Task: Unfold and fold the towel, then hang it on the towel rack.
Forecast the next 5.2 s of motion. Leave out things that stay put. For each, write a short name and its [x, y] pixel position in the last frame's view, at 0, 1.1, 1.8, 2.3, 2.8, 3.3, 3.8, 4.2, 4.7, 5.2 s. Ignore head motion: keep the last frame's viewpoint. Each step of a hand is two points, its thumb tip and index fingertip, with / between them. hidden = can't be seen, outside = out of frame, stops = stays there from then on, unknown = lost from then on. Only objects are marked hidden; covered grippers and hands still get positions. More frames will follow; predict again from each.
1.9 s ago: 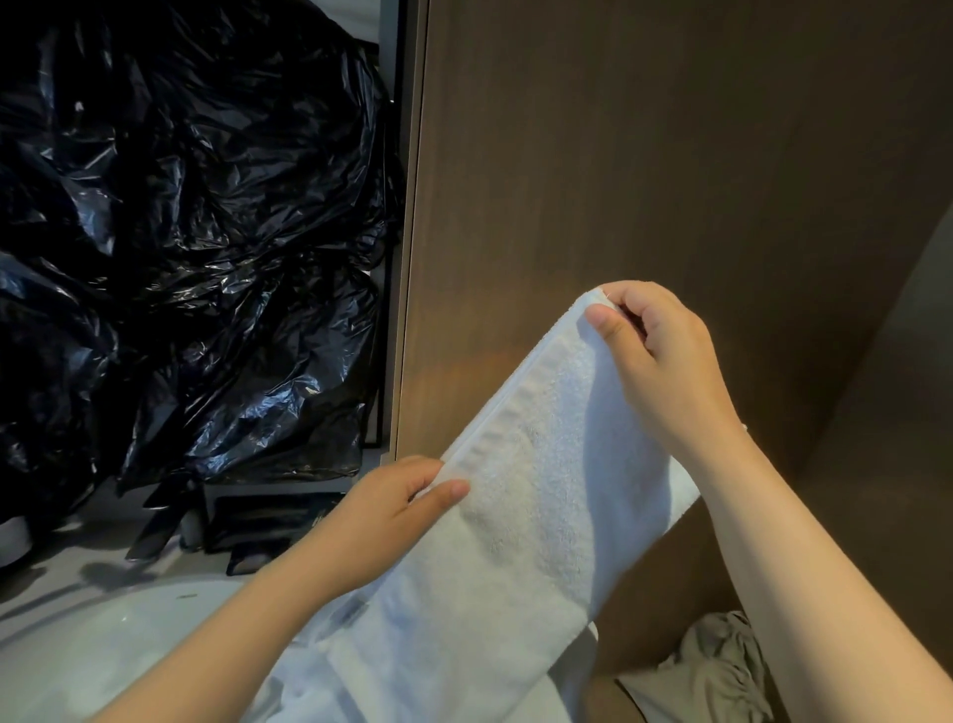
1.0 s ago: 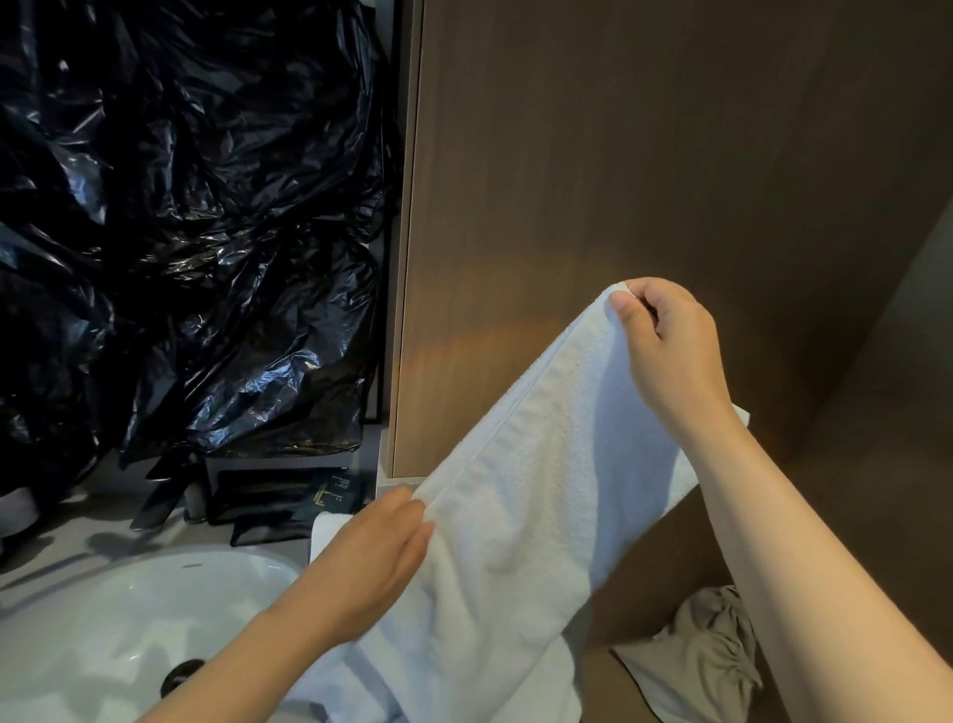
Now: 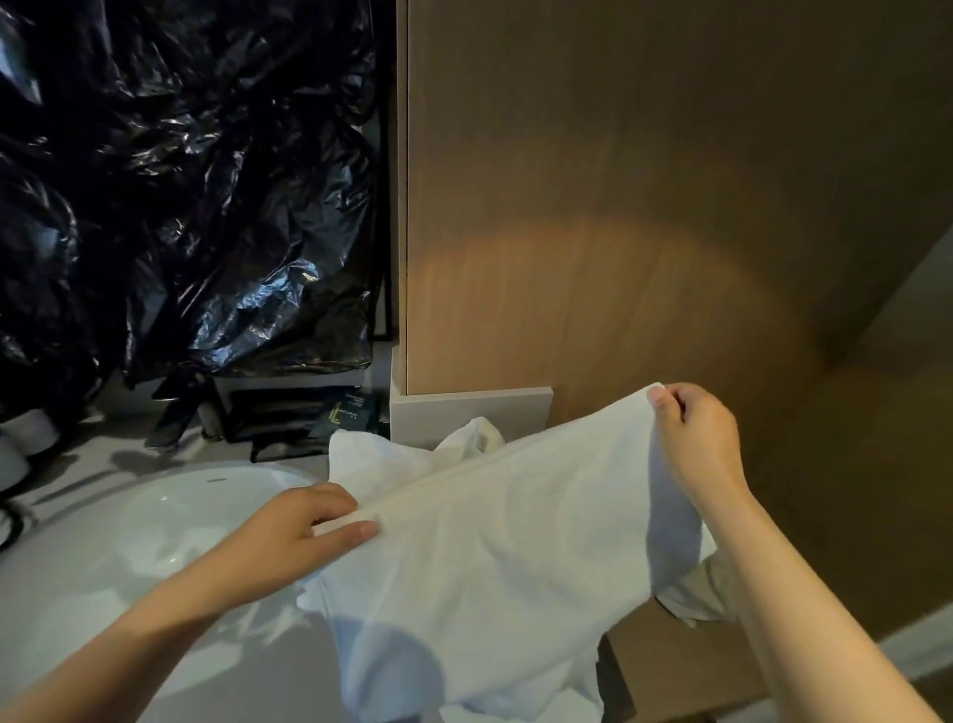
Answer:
white hand towel: [506, 559] [505, 555] [509, 561] [519, 560] [512, 557] [510, 564] [507, 558] [529, 540] [539, 555] [525, 559]
left hand: [375, 527]/[353, 546] [337, 520]/[331, 535] [327, 527]/[320, 559] [327, 524]/[318, 558] [318, 528]/[313, 564] [315, 531]/[313, 565] [371, 491]/[364, 477] [555, 432]/[526, 449] [552, 432]/[554, 446] [554, 433]/[555, 445]
right hand: [658, 385]/[655, 397] [647, 381]/[644, 398] [634, 389]/[625, 378] [652, 370]/[646, 405] [651, 384]/[640, 381] [633, 396]/[631, 394] [625, 369]/[627, 368] [634, 355]/[641, 346] [658, 469]/[643, 484] [640, 519]/[625, 518]

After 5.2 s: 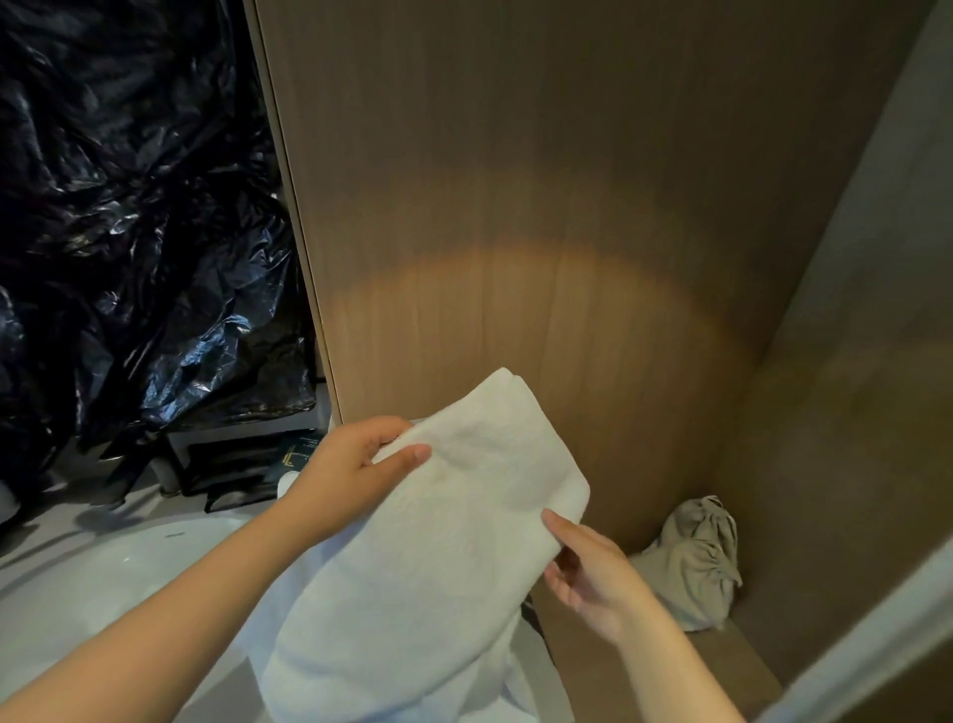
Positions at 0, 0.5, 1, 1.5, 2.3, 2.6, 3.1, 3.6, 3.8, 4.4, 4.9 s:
white hand towel: [417, 566] [481, 575] outside hidden outside outside outside outside outside outside outside
left hand: [428, 444]/[430, 455] [434, 427]/[440, 433] unknown
right hand: [536, 519]/[530, 521] [740, 490]/[721, 497] unknown

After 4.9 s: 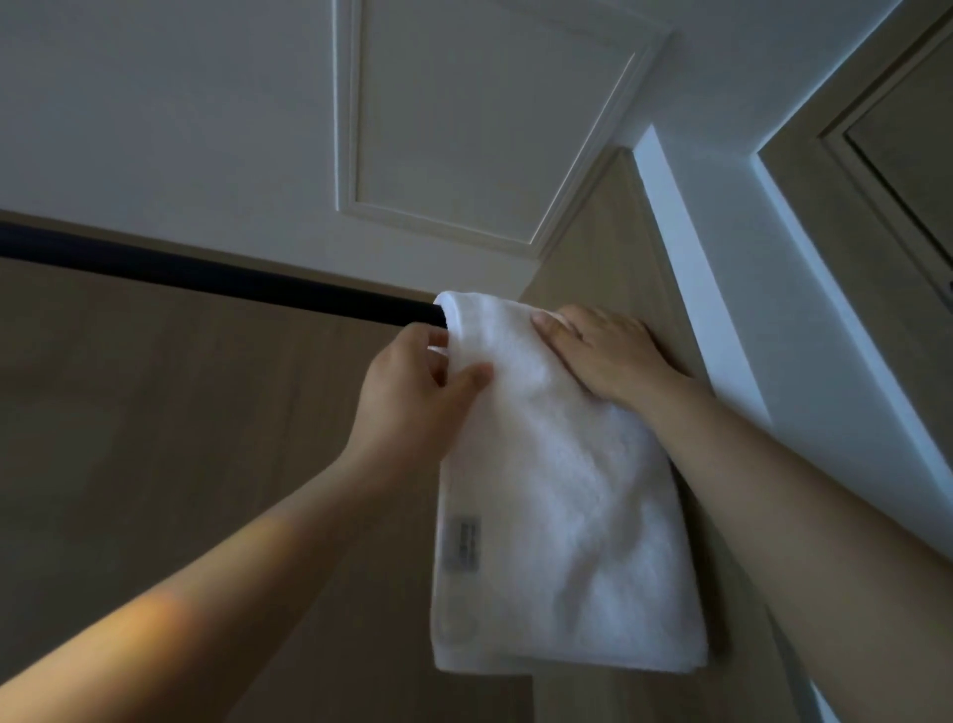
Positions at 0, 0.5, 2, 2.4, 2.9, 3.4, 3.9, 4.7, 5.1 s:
white hand towel: [558, 484] [544, 475] [532, 414] [519, 382] [515, 395] [512, 402] [507, 406] [514, 406] [525, 409]
left hand: [483, 358]/[454, 337] [471, 347]/[449, 330] [476, 381]/[451, 399] [463, 326]/[430, 359] [458, 387]/[463, 425] [449, 419]/[458, 433] [438, 450]/[447, 463] [435, 465]/[437, 476] [445, 467]/[430, 464]
right hand: [540, 314]/[554, 338] [617, 400]/[633, 388] [593, 413]/[604, 434] [581, 370]/[593, 373] [584, 377]/[588, 380] [582, 426]/[579, 435] [577, 464]/[563, 467] [627, 473]/[605, 489] [631, 489]/[621, 484]

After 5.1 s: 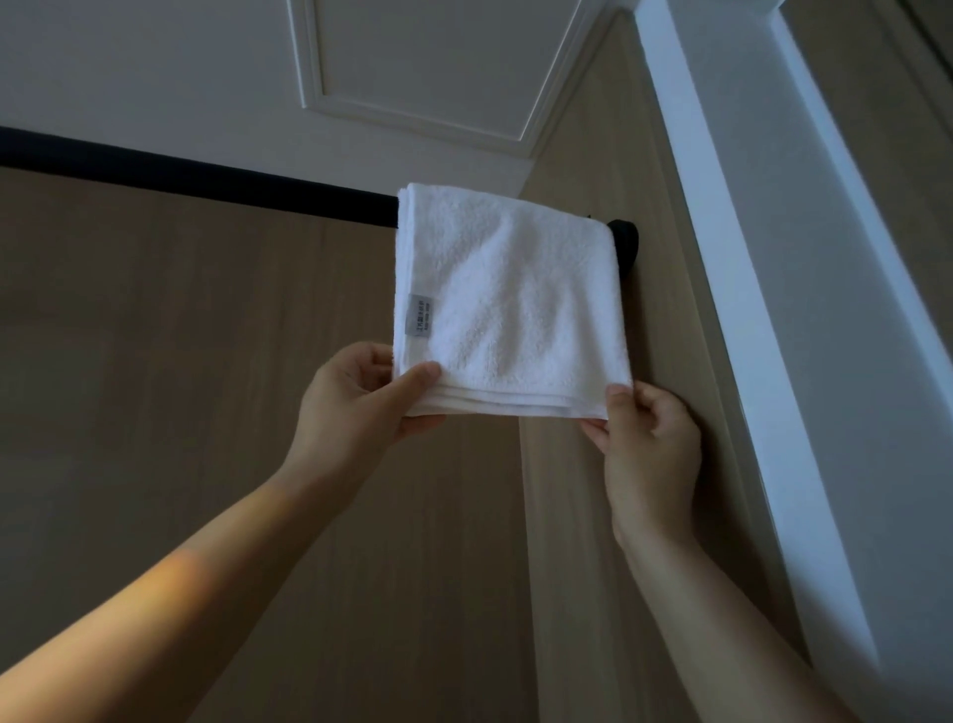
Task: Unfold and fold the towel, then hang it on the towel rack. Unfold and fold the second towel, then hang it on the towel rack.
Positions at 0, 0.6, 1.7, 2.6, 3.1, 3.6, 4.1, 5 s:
white hand towel: [511, 304] [514, 304] [513, 310] [553, 336] hidden hidden hidden hidden
left hand: [431, 366]/[417, 366] [435, 380]/[405, 364] [449, 385]/[434, 366] outside unknown
right hand: [619, 383]/[610, 380] [626, 386]/[642, 363] [510, 238]/[540, 209] outside unknown

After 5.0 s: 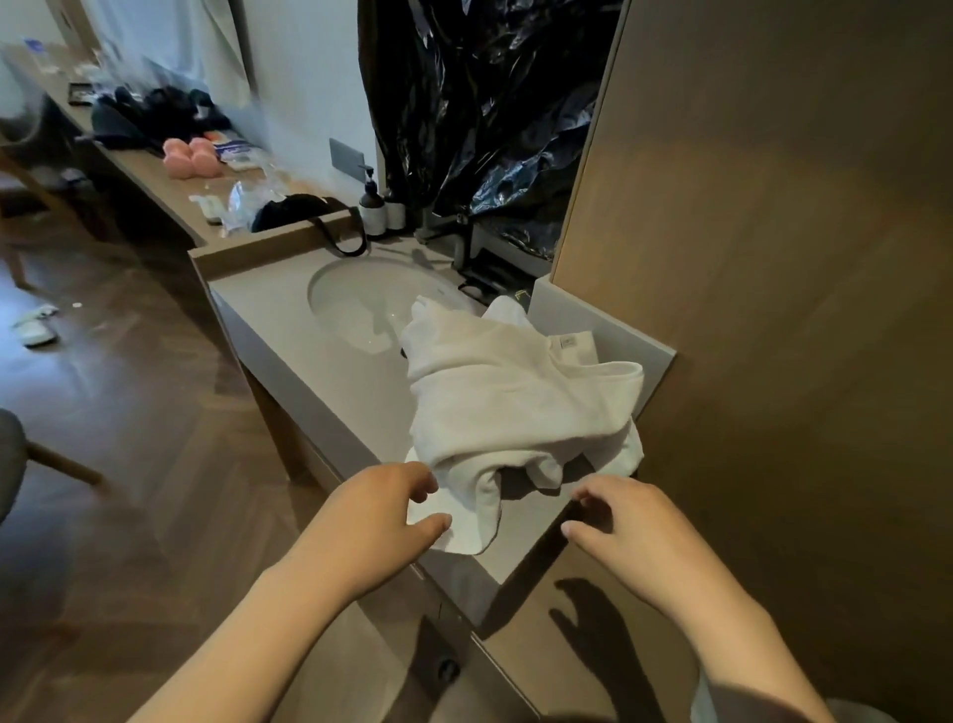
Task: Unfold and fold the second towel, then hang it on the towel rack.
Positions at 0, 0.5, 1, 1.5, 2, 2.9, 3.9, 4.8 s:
white hand towel: [491, 477] [491, 477] [491, 477] hidden hidden [509, 417] [522, 361] [505, 247]
white towel: [506, 395] [506, 395] [506, 395] [510, 400] [497, 374] [464, 346] [471, 350] [453, 315]
left hand: [454, 507]/[447, 477] [459, 414]/[458, 394] [505, 349]/[503, 339] [534, 358]/[525, 339] [510, 356]/[509, 348] [451, 362]/[450, 266] [487, 345]/[473, 345] [452, 291]/[439, 282]
right hand: [559, 518]/[556, 479] [560, 439]/[564, 420] [598, 366]/[601, 357] [608, 373]/[605, 377] [576, 348]/[587, 353] [520, 374]/[529, 384] [528, 333]/[550, 316] [571, 185]/[563, 183]

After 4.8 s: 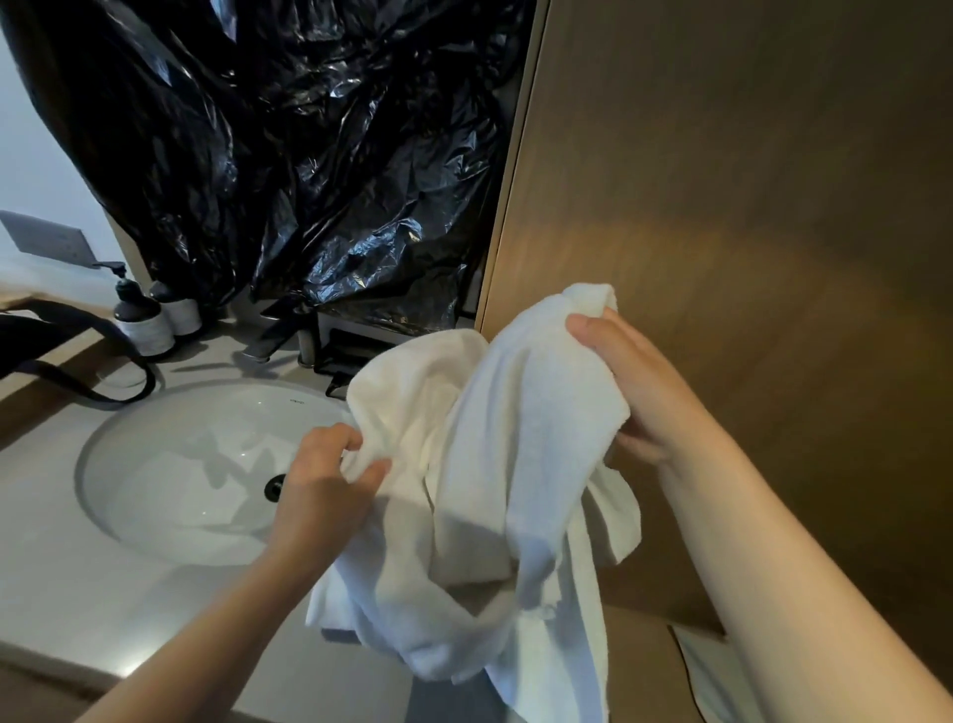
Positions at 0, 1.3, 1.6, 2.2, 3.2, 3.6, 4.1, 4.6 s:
white hand towel: [529, 447] [523, 379] [591, 347] [552, 576] [820, 458] [616, 565] [586, 550] [568, 583]
white towel: [405, 499] [421, 532] [430, 419] stops
left hand: [382, 459]/[362, 456] [451, 556]/[421, 486] [451, 461]/[433, 411] [531, 393]/[517, 352] [626, 276]/[572, 321] [524, 414]/[512, 405] [521, 455]/[487, 481] [497, 466]/[522, 457]
right hand: [567, 323]/[544, 315] [632, 181]/[607, 180] [712, 140]/[704, 104] [579, 437]/[559, 431] [764, 202]/[735, 200] [610, 434]/[597, 430] [605, 458]/[607, 477] [564, 517]/[573, 514]

